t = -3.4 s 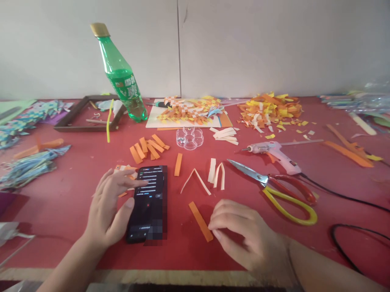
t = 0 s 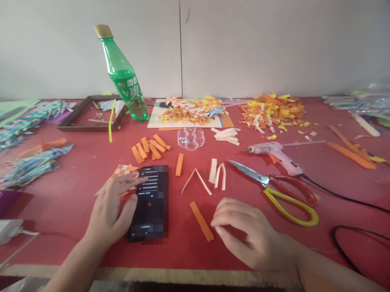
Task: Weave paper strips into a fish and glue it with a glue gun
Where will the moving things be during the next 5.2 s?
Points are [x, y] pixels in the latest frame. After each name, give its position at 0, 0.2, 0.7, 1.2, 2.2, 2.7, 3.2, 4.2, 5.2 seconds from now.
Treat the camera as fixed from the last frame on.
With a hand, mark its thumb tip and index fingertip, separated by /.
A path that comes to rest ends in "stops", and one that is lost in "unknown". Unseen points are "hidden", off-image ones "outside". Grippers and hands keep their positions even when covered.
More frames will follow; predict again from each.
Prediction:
orange paper strip: [202, 221] [202, 221] [202, 221] [202, 221] [202, 221] [202, 221] [225, 185] [234, 190] [219, 188]
cream paper strip: [213, 171] [213, 171] [213, 171] [213, 171] [213, 171] [213, 171] [213, 171] [208, 153] [218, 182]
right hand: [223, 229]/[213, 231] [223, 228]/[213, 230] [223, 228]/[214, 231] [223, 228]/[214, 231] [202, 173]/[195, 174] [227, 158]/[221, 159] [234, 190]/[236, 198] [232, 184]/[233, 190] [234, 182]/[227, 183]

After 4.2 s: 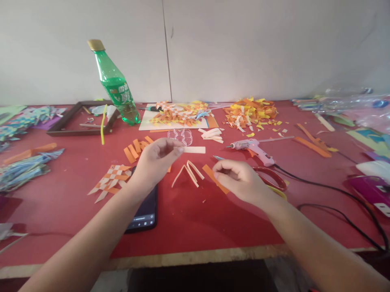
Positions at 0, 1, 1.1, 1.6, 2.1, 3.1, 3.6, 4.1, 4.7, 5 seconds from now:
orange paper strip: [216, 179] [201, 176] [195, 175] [184, 179] [170, 171] [190, 176] [197, 191] [193, 200] [193, 206] [193, 203]
cream paper strip: [194, 150] [203, 174] [204, 166] [194, 161] [198, 180] [206, 175] [211, 187] [202, 186] [201, 189] [202, 189]
left hand: [184, 148]/[183, 148] [202, 170]/[196, 174] [196, 168]/[188, 171] [186, 171]/[177, 173] [164, 157]/[162, 157] [192, 170]/[185, 172] [200, 186]/[192, 187] [199, 191]/[199, 185] [198, 193]/[201, 190] [199, 190]/[201, 191]
right hand: [214, 175]/[215, 180] [213, 171]/[210, 174] [220, 163]/[216, 165] [210, 171]/[213, 148] [197, 174]/[198, 169] [220, 176]/[212, 165] [205, 172]/[205, 175] [203, 182]/[202, 182] [205, 186]/[200, 186] [205, 187]/[200, 187]

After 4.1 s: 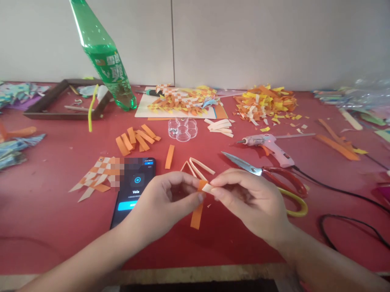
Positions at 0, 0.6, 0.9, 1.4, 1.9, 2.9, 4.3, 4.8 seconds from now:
orange paper strip: [198, 208] [197, 215] [198, 211] [196, 218] [195, 221] hidden [201, 205] [202, 208]
cream paper strip: [208, 188] [207, 192] [207, 192] [207, 193] [209, 195] [212, 198] [215, 189] [216, 191]
left hand: [207, 198]/[206, 190] [205, 200]/[208, 196] [207, 197]/[209, 197] [204, 197]/[212, 197] [206, 198]/[207, 206] [208, 203]/[213, 202] [112, 219]/[118, 202] [110, 221]/[121, 202]
right hand: [212, 187]/[211, 187] [214, 191]/[209, 193] [215, 194]/[209, 195] [215, 197]/[211, 193] [215, 197]/[212, 193] [217, 200]/[219, 207] [219, 187]/[223, 197] [220, 190]/[224, 200]

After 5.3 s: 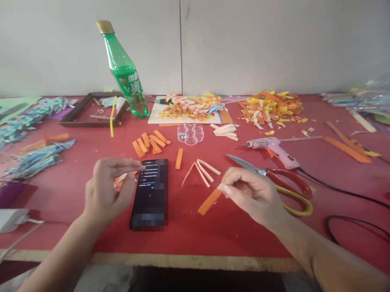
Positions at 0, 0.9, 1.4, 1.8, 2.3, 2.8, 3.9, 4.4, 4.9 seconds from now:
left hand: [131, 173]/[130, 166] [138, 182]/[134, 167] unknown

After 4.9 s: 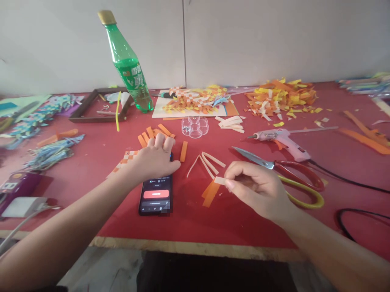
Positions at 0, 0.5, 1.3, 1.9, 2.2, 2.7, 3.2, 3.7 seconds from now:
orange paper strip: [211, 193] [210, 193] [210, 193] [211, 192] [211, 194] [208, 196] [213, 190] [218, 201]
cream paper strip: [221, 181] [220, 180] [220, 180] [221, 180] [220, 181] [219, 177] [220, 171] [218, 177]
black smartphone: [157, 183] [156, 183] [156, 184] [156, 184] [155, 194] [157, 192] stops
left hand: [174, 160]/[172, 145] [175, 161]/[172, 147] [175, 161]/[171, 147] [173, 165]/[170, 150] [172, 172]/[168, 157] [216, 171]/[212, 177] [205, 168]/[209, 160] [212, 178]/[216, 174]
right hand: [226, 181]/[230, 189] [226, 180]/[230, 189] [226, 181]/[230, 189] [227, 180]/[231, 188] [226, 181]/[229, 188] [221, 176]/[225, 182] [226, 169]/[227, 170] [224, 172]/[226, 173]

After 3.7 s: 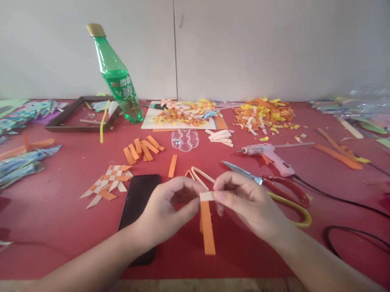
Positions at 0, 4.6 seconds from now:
orange paper strip: [207, 225] [198, 164]
cream paper strip: [208, 196] [196, 189]
pink glue gun: [268, 156] [243, 202]
left hand: [201, 197]/[206, 194] [187, 178]/[184, 180]
right hand: [214, 192]/[215, 192] [236, 194]/[235, 199]

